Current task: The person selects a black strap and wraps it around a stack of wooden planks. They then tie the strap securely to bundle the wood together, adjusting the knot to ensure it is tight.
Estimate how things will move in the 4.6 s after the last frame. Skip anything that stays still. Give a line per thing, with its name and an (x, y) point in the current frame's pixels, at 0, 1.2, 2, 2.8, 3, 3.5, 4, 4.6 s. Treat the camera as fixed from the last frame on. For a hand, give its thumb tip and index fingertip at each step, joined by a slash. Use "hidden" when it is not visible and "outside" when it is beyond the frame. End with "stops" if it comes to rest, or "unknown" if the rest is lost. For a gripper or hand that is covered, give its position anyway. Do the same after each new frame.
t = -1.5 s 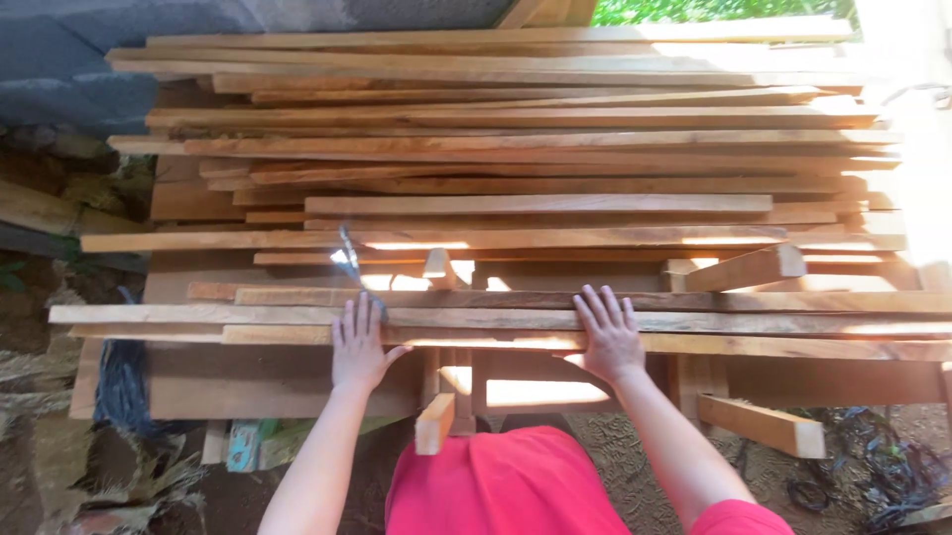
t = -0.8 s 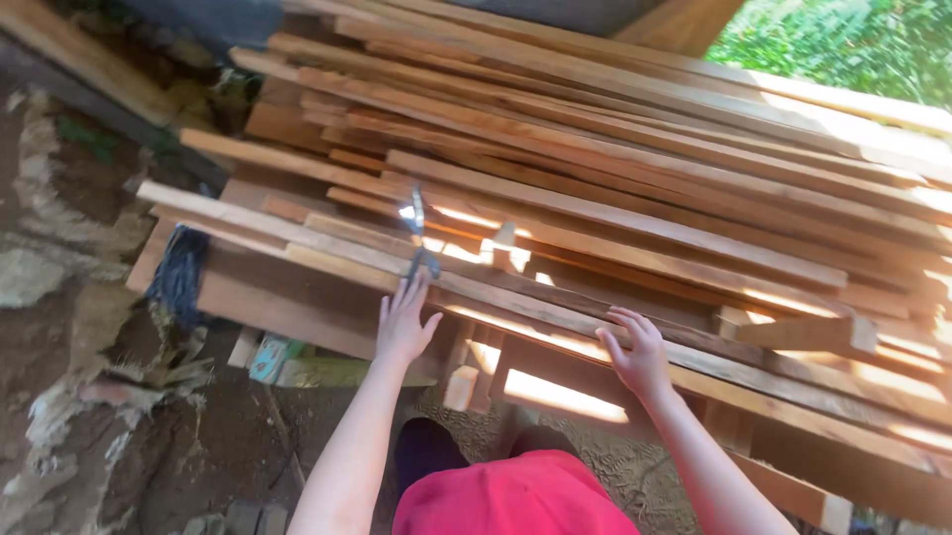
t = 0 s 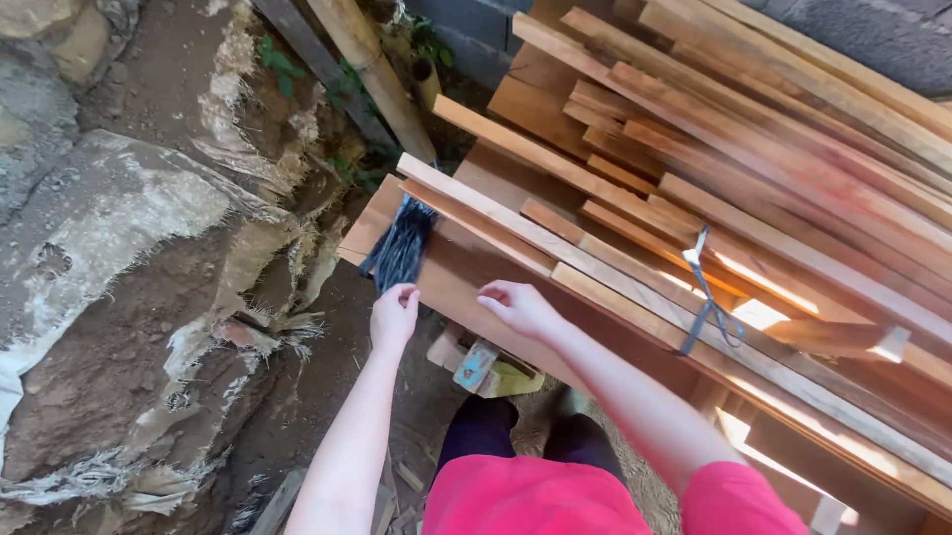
black plastic strap: hidden (379, 253) (752, 327) (927, 492) (937, 496) (870, 531) hidden hidden
left hand: (416, 296)/(413, 292) (389, 269)/(387, 267) (663, 303)/(666, 310) (944, 449)/(931, 425) (945, 462)/(937, 454) outside (886, 401)/(849, 399) (925, 430)/(857, 414)
right hand: (483, 302)/(482, 296) (400, 261)/(395, 262) (744, 311)/(723, 316) (913, 503)/(896, 499) (945, 503)/(907, 481) (828, 506)/(822, 518) (835, 465)/(813, 466) (842, 466)/(814, 462)

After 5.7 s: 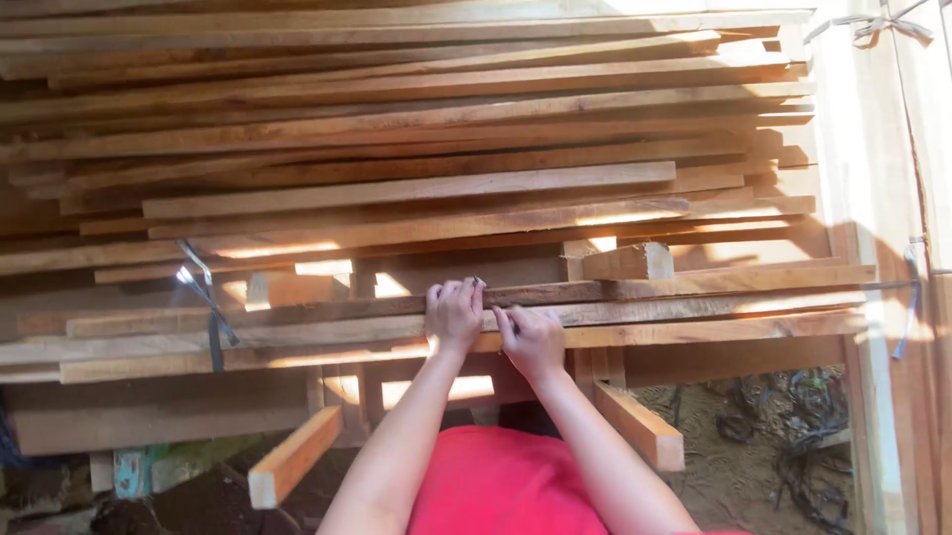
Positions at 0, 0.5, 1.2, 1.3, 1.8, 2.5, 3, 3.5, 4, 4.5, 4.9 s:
black plastic strap: hidden (554, 349) (564, 351) (563, 350) (494, 322) (493, 282) (505, 318) (513, 322) (500, 325) (498, 299) (497, 293)
left hand: (482, 283)/(477, 289) (480, 286)/(474, 297) (489, 293)/(486, 294) (488, 292)/(484, 293) (488, 252)/(491, 262) (496, 272)/(509, 283) (507, 293)/(518, 314) (511, 299)/(511, 318) (502, 280)/(503, 308) (491, 234)/(510, 255) (490, 231)/(502, 244)
right hand: (498, 311)/(506, 325) (493, 302)/(501, 318) (501, 301)/(506, 315) (499, 302)/(506, 315) (496, 330)/(502, 327) (510, 354)/(509, 372) (508, 344)/(501, 357) (498, 315)/(500, 346) (494, 350)/(493, 358) (502, 336)/(494, 332) (507, 339)/(499, 357)

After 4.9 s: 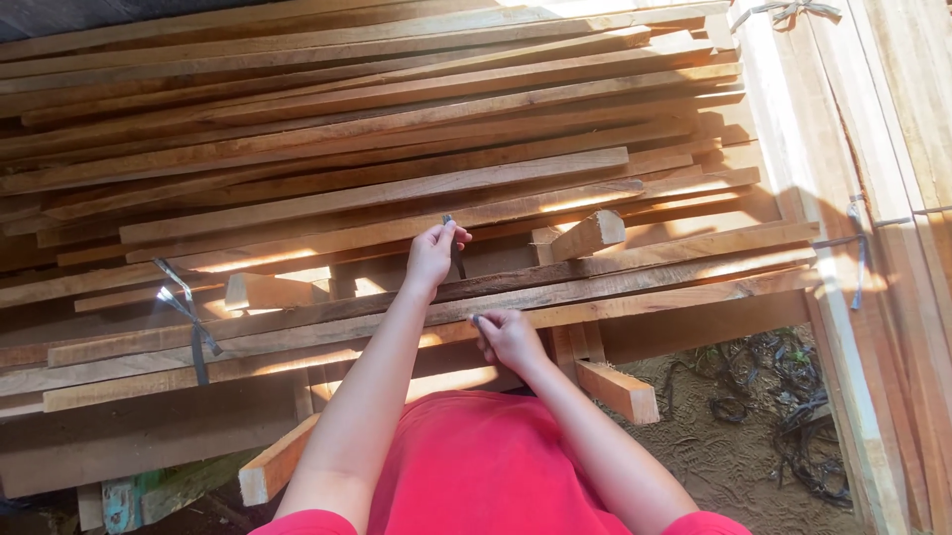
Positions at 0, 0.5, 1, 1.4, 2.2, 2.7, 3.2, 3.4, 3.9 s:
black plastic strap: (464, 279) (487, 289) (471, 266) (472, 258) (483, 261) stops
left hand: (452, 223)/(466, 234) (457, 242)/(470, 255) (465, 227)/(475, 227) (436, 265)/(414, 260) (461, 259)/(464, 271) (472, 276)/(476, 284) (481, 280)/(483, 287) (479, 274)/(480, 279) (477, 267)/(474, 264)
right hand: (477, 322)/(471, 340) (487, 224)/(471, 239) (469, 256)/(464, 258) (474, 250)/(468, 257) (485, 251)/(469, 263) (466, 204)/(458, 213) (457, 195)/(453, 195) (509, 221)/(513, 204) (481, 281)/(477, 275)

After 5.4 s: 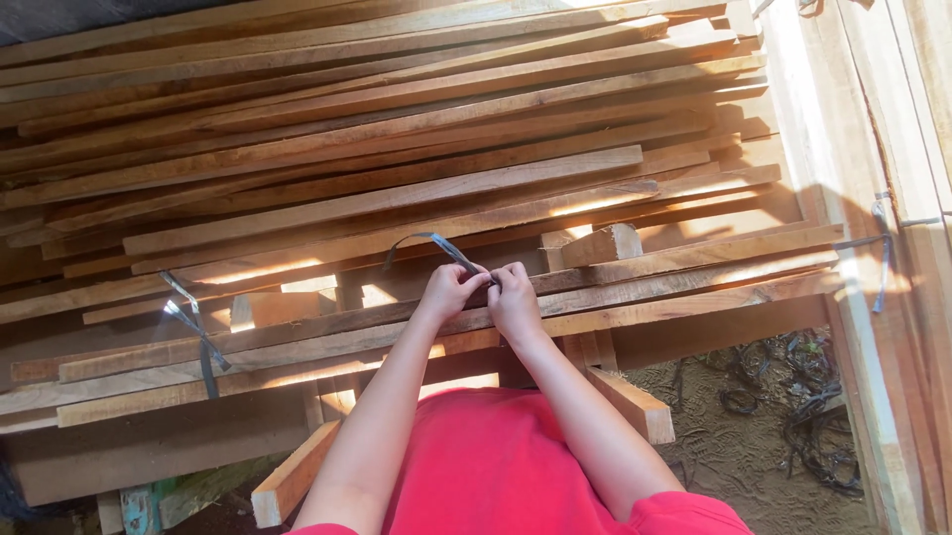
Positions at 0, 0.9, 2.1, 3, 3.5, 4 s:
left hand: (486, 280)/(487, 276) (480, 252)/(487, 260) (483, 270)/(480, 291) (475, 259)/(483, 269) (487, 268)/(494, 283) (488, 258)/(494, 272)
right hand: (498, 288)/(489, 279) (490, 275)/(479, 282) (493, 271)/(490, 292) (483, 318)/(485, 325) stops

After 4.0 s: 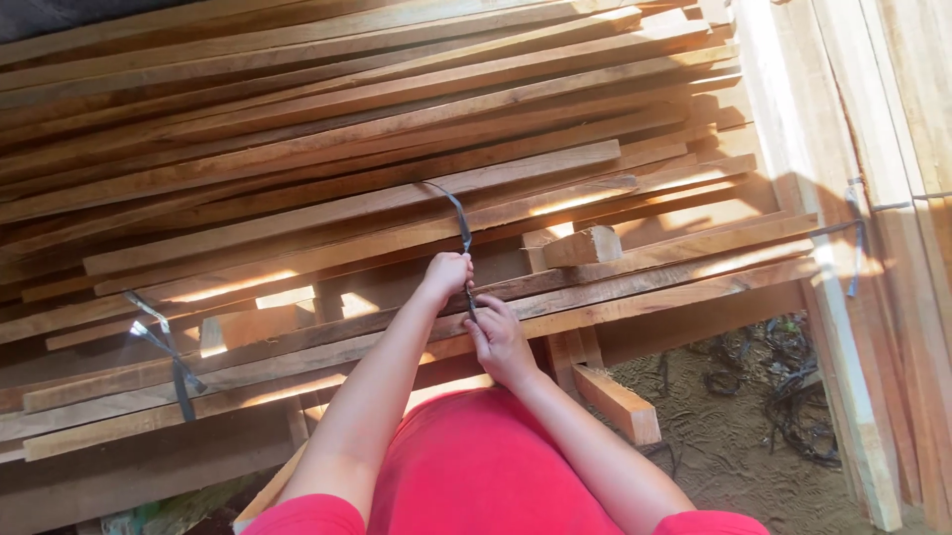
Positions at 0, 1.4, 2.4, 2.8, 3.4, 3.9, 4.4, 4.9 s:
black plastic strap: (470, 294) (467, 291) (460, 270) (455, 266) (460, 273) (461, 279) (463, 284) (458, 277)
left hand: (469, 257)/(475, 271) (465, 263)/(470, 270) (452, 251)/(463, 264) (444, 254)/(453, 270) (447, 282)/(453, 281) (458, 283)/(460, 275) (456, 280)/(458, 279) (457, 282)/(458, 282)
right hand: (467, 319)/(465, 326) (470, 316)/(461, 305) (454, 273)/(450, 276) (452, 281)/(452, 274) (460, 279)/(453, 277) stops

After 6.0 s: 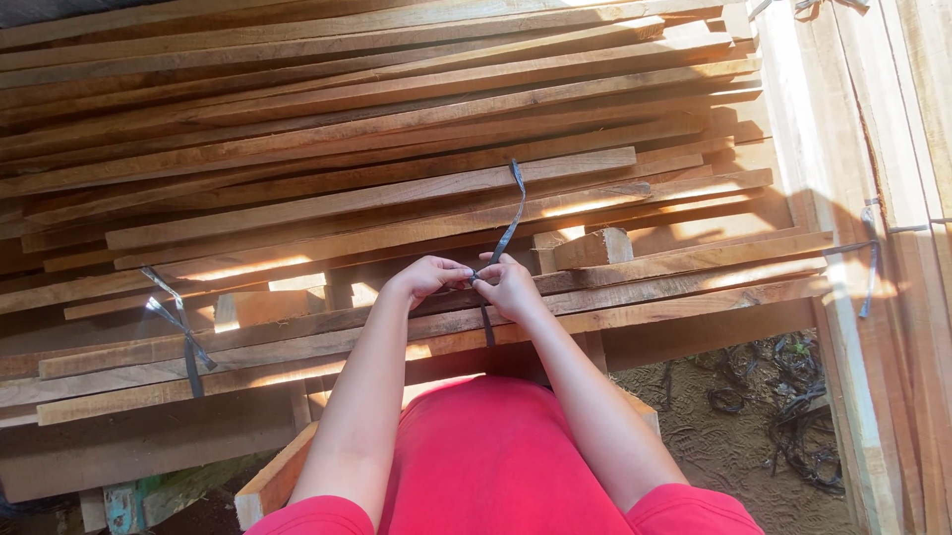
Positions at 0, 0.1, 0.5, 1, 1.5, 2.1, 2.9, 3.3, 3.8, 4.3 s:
black plastic strap: (479, 278) (481, 276) (477, 281) (482, 292) (478, 289) (483, 284) (483, 289) (485, 286) (479, 294) (478, 300)
left hand: (468, 275)/(470, 273) (467, 275)/(469, 272) (468, 274)/(468, 271) (466, 262)/(458, 259) (481, 258)/(483, 266) (473, 259)/(480, 266) (473, 258)/(480, 263) (472, 250)/(480, 256) (471, 253)/(478, 257) (465, 254)/(473, 258)
right hand: (477, 287)/(475, 281) (477, 283)/(479, 272) (479, 276)/(468, 271) (484, 307)/(478, 303) (487, 300)/(486, 284) (477, 297)/(478, 299) (484, 300)/(478, 310) (493, 291)/(484, 291) (475, 305)/(475, 311) (472, 320)/(472, 318)

